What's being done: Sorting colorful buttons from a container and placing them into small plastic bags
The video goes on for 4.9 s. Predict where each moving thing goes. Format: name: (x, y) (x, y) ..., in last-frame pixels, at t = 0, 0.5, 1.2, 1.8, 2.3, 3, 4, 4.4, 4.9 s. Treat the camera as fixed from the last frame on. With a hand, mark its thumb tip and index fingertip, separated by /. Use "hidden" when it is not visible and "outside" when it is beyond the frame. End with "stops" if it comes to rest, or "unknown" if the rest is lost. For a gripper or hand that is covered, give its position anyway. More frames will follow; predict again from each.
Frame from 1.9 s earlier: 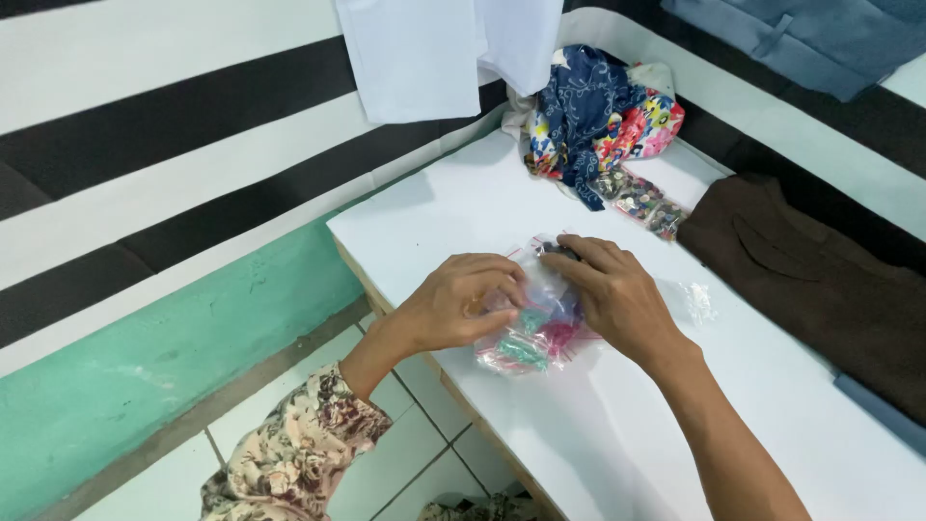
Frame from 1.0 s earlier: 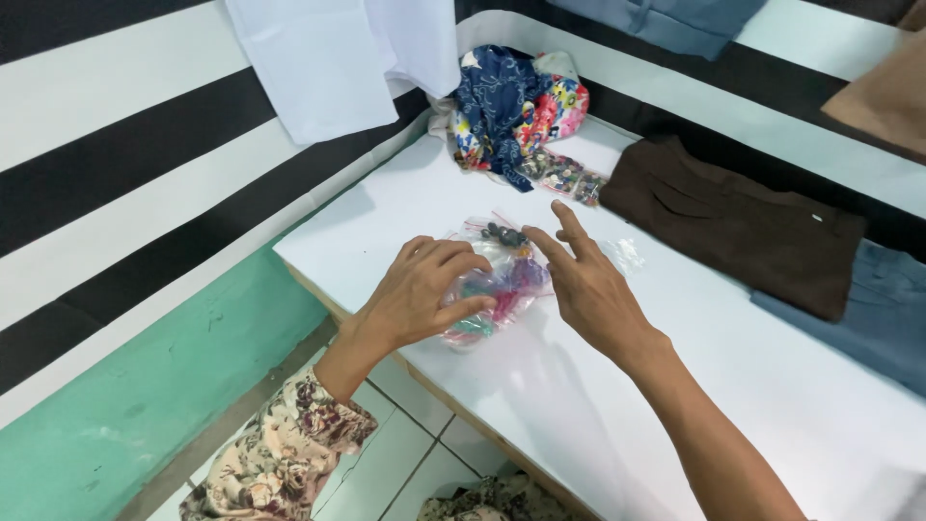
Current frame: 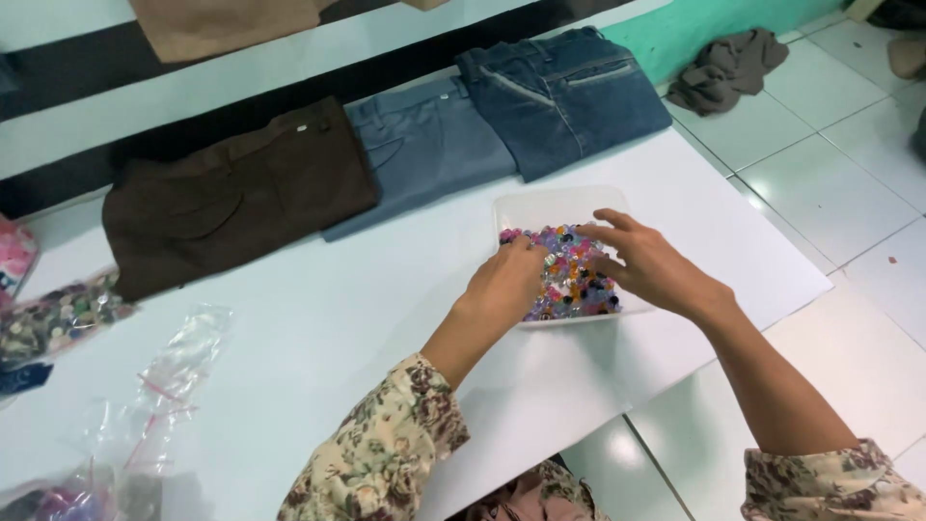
purple button: hidden hidden hidden (460, 268) (378, 358) stops
purple button: hidden hidden hidden (490, 256) (453, 292) (405, 340) stops
purple button: hidden hidden hidden hidden hidden hidden hidden (389, 366) (377, 387)
left hand: (529, 283)/(538, 259) (535, 272)/(542, 263) (533, 253)/(537, 255) (458, 276)/(453, 271) (372, 360)/(368, 359) (526, 285)/(530, 284) (527, 266)/(532, 267) (395, 373)/(386, 370) (392, 397)/(379, 386)
right hand: (595, 264)/(574, 230) (596, 269)/(571, 264) (580, 263)/(570, 259) (492, 256)/(493, 252) (421, 332)/(421, 343) (571, 253)/(566, 247) (554, 253)/(539, 245) (439, 359)/(427, 354) (409, 372)/(398, 361)

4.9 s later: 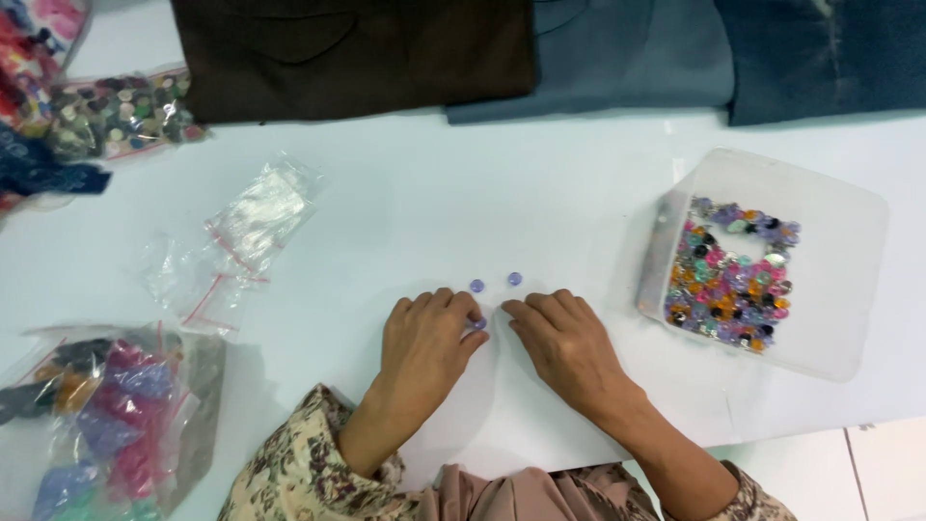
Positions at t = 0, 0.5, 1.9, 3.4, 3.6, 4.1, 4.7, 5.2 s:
purple button: (476, 324) hidden (494, 354) stops
purple button: hidden hidden (688, 309) (481, 286) stops
purple button: hidden hidden (762, 295) (519, 279) stops
purple button: hidden hidden hidden hidden hidden hidden (547, 253) (508, 256)
purple button: hidden hidden hidden hidden hidden hidden (578, 282) (509, 254)
left hand: (483, 334)/(473, 318) (641, 335)/(644, 316) (682, 309)/(685, 301) (724, 293)/(737, 307) (725, 287)/(730, 304) (741, 280)/(748, 278) (540, 261)/(536, 247) (475, 268)/(472, 258)
right hand: (515, 320)/(507, 303) (724, 319)/(723, 299) (762, 297)/(788, 282) (773, 324)/(780, 313) (788, 313)/(800, 332) (769, 322)/(777, 310) (581, 291)/(585, 271) (517, 260)/(517, 244)

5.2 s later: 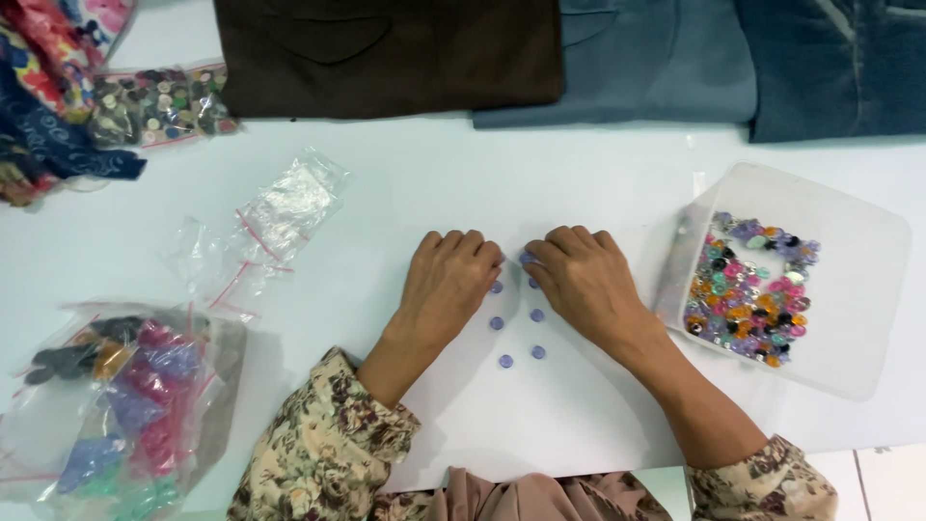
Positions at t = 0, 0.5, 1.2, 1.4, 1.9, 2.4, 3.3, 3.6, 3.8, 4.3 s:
purple button: (527, 261) (497, 263) stops
purple button: hidden hidden hidden hidden hidden hidden (512, 237) (502, 243) (496, 247) (496, 247)
purple button: hidden hidden hidden hidden hidden hidden (551, 252) (525, 246) (508, 248) hidden
left hand: (493, 271)/(491, 261) (682, 288)/(688, 271) (712, 292)/(719, 296) (716, 287)/(724, 290) (724, 283)/(731, 283) (751, 291)/(743, 299) (507, 245)/(507, 229) (504, 246)/(501, 234) (486, 248)/(482, 234) (322, 302)/(301, 287)
right hand: (534, 265)/(534, 250) (750, 292)/(756, 272) (762, 291)/(760, 289) (760, 293)/(756, 290) (779, 281)/(778, 290) (811, 296)/(813, 296) (559, 250)/(562, 246) (536, 242)/(538, 236) (516, 237)/(520, 230) (257, 244)/(270, 217)

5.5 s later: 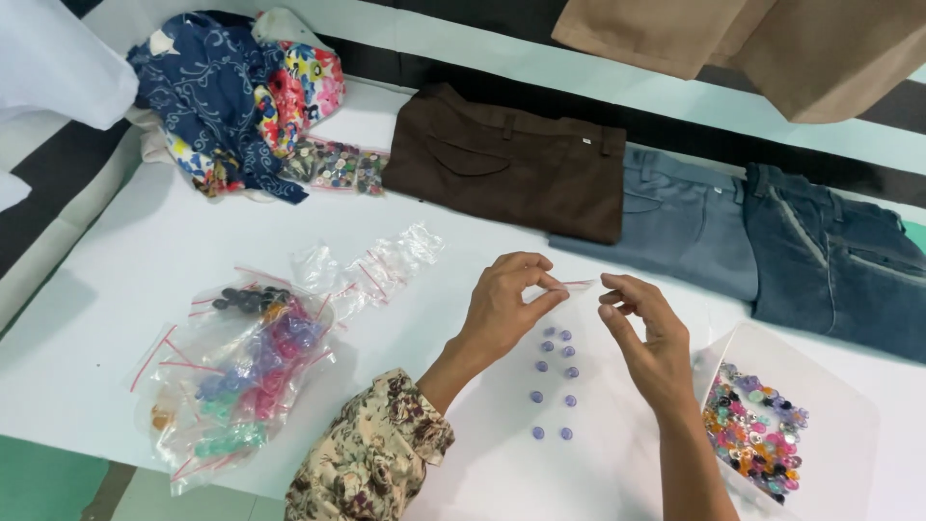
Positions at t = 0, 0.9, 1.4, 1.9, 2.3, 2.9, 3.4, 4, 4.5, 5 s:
small clear zip bag with red seal: (579, 294) (558, 309) (549, 323) (537, 296) (536, 301) (543, 319) (540, 313) (527, 301) (545, 323) (528, 297)
left hand: (563, 295)/(557, 290) (547, 311)/(539, 306) (563, 356)/(562, 290) (548, 321)/(541, 275) (547, 326)/(539, 280) (550, 343)/(542, 293) (553, 340)/(544, 289) (543, 327)/(534, 275) (553, 349)/(547, 296) (542, 328)/(533, 273)
right hand: (602, 307)/(604, 280) (553, 327)/(564, 315) (560, 338)/(554, 338) (594, 313)/(593, 305) (555, 334)/(556, 324) (564, 323)/(568, 305) (578, 315)/(584, 300) (552, 345)/(550, 329) (565, 328)/(567, 307) (567, 350)/(571, 334)

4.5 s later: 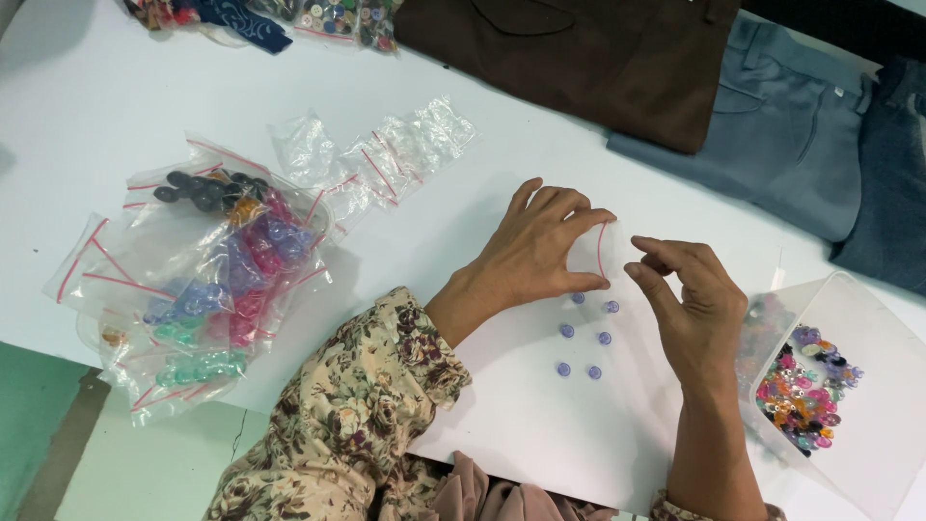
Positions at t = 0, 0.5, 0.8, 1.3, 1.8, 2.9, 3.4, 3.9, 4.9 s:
small clear zip bag with red seal: (598, 252) (591, 222) (580, 207) (605, 245) (607, 256) (575, 190) (609, 261) (617, 277) (599, 240)
left hand: (604, 285)/(606, 218) (604, 263)/(602, 190) (595, 249)/(592, 172) (608, 282)/(617, 210) (611, 291)/(620, 221) (596, 230)/(595, 156) (611, 298)/(622, 231) (616, 312)/(629, 246) (605, 279)/(613, 208)
right hand: (630, 266)/(639, 240) (623, 288)/(629, 268) (573, 307)/(572, 287) (640, 271)/(648, 257) (638, 274)/(647, 254) (563, 345)/(554, 332) (639, 301)/(631, 292) (649, 294)/(648, 277) (609, 348)/(600, 335)

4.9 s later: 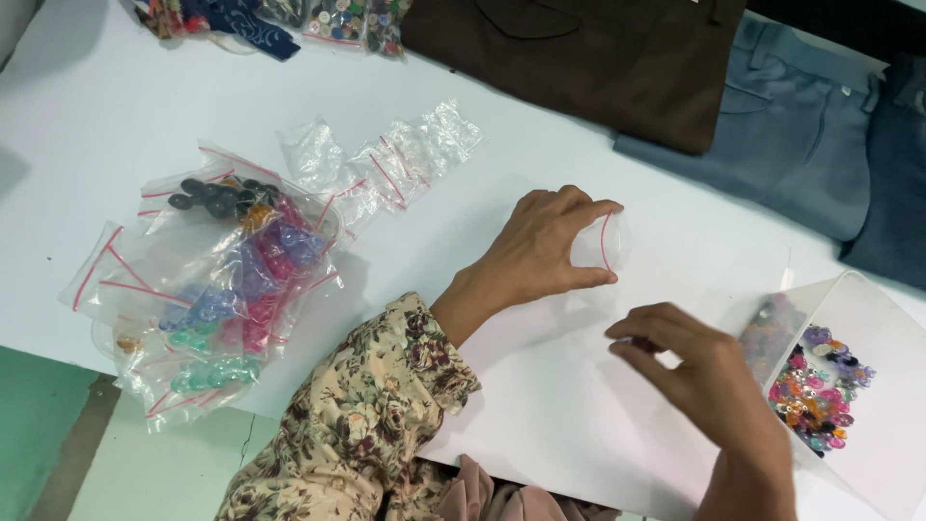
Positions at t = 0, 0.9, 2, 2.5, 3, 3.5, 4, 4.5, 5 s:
small clear zip bag with red seal: (603, 243) (610, 253) (664, 228) (645, 225) (657, 223) (655, 226) (653, 245) (649, 231) (640, 226)
left hand: (610, 281)/(618, 211) (618, 281)/(638, 228) (621, 267)/(622, 246) (620, 241)/(609, 243) (632, 255)/(618, 248) (622, 277)/(614, 254) (622, 283)/(617, 267) (632, 260)/(620, 256) (617, 251)/(604, 257)
right hand: (616, 350)/(606, 338) (684, 256)/(683, 244) (638, 249)/(642, 246) (633, 244)/(628, 254) (638, 242)/(635, 251) (633, 246)/(633, 249) (626, 247)/(627, 250) (631, 246)/(632, 264) (627, 248)/(629, 263)

